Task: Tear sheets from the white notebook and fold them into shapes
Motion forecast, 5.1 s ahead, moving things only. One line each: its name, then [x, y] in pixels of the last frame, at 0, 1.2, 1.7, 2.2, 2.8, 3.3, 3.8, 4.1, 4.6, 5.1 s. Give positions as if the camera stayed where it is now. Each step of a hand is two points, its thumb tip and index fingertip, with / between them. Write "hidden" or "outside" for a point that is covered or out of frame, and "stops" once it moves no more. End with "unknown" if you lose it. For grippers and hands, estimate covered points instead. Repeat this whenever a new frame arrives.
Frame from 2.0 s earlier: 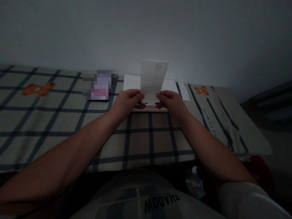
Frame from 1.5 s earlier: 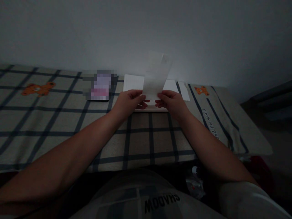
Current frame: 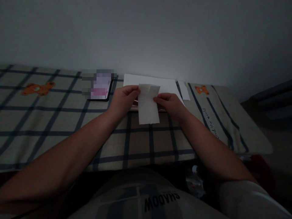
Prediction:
small creased white paper sheet: [149, 104] [150, 110] [148, 93] [148, 93] [152, 92] [150, 91] [148, 90] [152, 92] [148, 96] [146, 96]
left hand: [140, 92]/[144, 91] [143, 94]/[145, 91] [141, 89]/[142, 92] [144, 89]/[144, 93] [141, 89]/[140, 85] [139, 91]/[141, 88] [136, 88]/[138, 85] [137, 81]/[140, 82] [144, 90]/[144, 90] [144, 90]/[144, 87]
right hand: [152, 99]/[153, 101] [158, 91]/[154, 95] [157, 93]/[157, 82] [154, 97]/[152, 87] [158, 93]/[155, 86] [160, 92]/[157, 82] [162, 90]/[163, 79] [160, 93]/[160, 84] [158, 95]/[152, 89] [153, 100]/[146, 86]

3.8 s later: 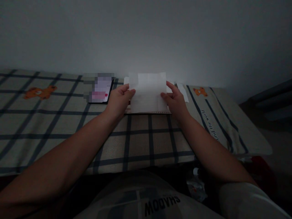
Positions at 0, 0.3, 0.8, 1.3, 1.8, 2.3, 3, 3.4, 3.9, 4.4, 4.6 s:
small creased white paper sheet: [148, 93] [152, 94] [147, 98] [146, 99] [147, 98] [151, 97] [149, 101] [150, 101] [148, 102] [148, 103] [149, 104]
left hand: [136, 91]/[138, 88] [137, 85]/[139, 86] [143, 93]/[143, 93] [143, 93]/[143, 90] [148, 96]/[145, 93] [147, 98]/[143, 87] [148, 97]/[146, 98] [148, 98]/[147, 97] [145, 95]/[143, 98] [146, 99]/[142, 99] [148, 102]/[146, 102]
right hand: [161, 93]/[162, 82] [159, 96]/[159, 87] [158, 98]/[151, 92] [153, 103]/[145, 89] [147, 114]/[144, 94] [150, 107]/[147, 109] [150, 103]/[148, 112] [149, 103]/[149, 111] [149, 105]/[149, 111] [152, 103]/[151, 107] [151, 104]/[149, 106]

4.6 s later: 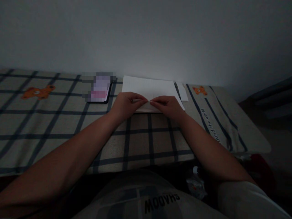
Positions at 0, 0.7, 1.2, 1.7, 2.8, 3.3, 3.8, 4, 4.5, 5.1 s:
small creased white paper sheet: [149, 103] [149, 98] [152, 107] [150, 101] [150, 100] [146, 93] [147, 91] [145, 93] [146, 96] [149, 93]
left hand: [148, 101]/[146, 102] [140, 93]/[139, 94] [147, 106]/[145, 106] [147, 100]/[146, 101] [148, 100]/[145, 100] [145, 96]/[141, 96] [146, 96]/[146, 88] [148, 97]/[147, 88] [148, 101]/[145, 87] [146, 95]/[146, 85]
right hand: [150, 104]/[149, 105] [159, 95]/[159, 98] [160, 92]/[163, 96] [152, 99]/[152, 103] [150, 102]/[150, 104] [149, 105]/[147, 104] [152, 102]/[148, 94] [152, 104]/[147, 93] [148, 107]/[146, 96] [154, 97]/[156, 99]

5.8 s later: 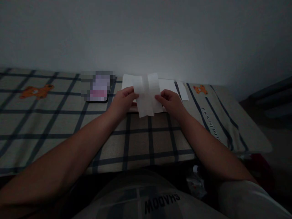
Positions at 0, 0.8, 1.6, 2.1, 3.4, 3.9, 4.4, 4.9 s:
small creased white paper sheet: [148, 95] [150, 93] [152, 105] [148, 114] [149, 110] [149, 111] [150, 111] [144, 105]
left hand: [140, 95]/[143, 92] [137, 90]/[138, 91] [133, 89]/[140, 91] [149, 113]/[150, 110] [145, 94]/[140, 100] [145, 96]/[138, 100] [144, 94]/[141, 96] [137, 89]/[133, 91]
right hand: [154, 97]/[161, 101] [159, 92]/[163, 95] [164, 93]/[164, 93] [158, 97]/[153, 93] [154, 96]/[156, 103] [153, 97]/[155, 103] [153, 97]/[155, 103] [148, 90]/[148, 96]

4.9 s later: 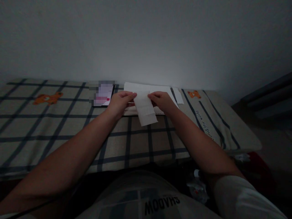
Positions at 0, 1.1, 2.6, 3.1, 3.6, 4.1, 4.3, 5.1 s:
left hand: [138, 94]/[135, 97] [140, 97]/[136, 100] [140, 97]/[134, 101] [140, 97]/[134, 101] [140, 98]/[135, 100] [140, 98]/[135, 101] [141, 98]/[137, 101] [142, 98]/[138, 102]
right hand: [148, 96]/[148, 100] [150, 97]/[149, 100] [148, 99]/[148, 103] [149, 99]/[148, 103] [148, 100]/[149, 104] [147, 102]/[147, 104] [146, 102]/[147, 105] [150, 98]/[150, 102]

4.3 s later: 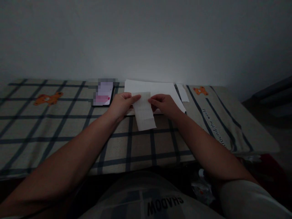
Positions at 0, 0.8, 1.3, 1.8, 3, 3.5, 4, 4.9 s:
small creased white paper sheet: [143, 111] [148, 107] [144, 105] [148, 101] [144, 92] [144, 91] [144, 90] [145, 88]
right hand: [147, 100]/[148, 104] [151, 96]/[151, 100] [149, 99]/[149, 102] [152, 95]/[152, 98] [151, 97]/[151, 98] stops

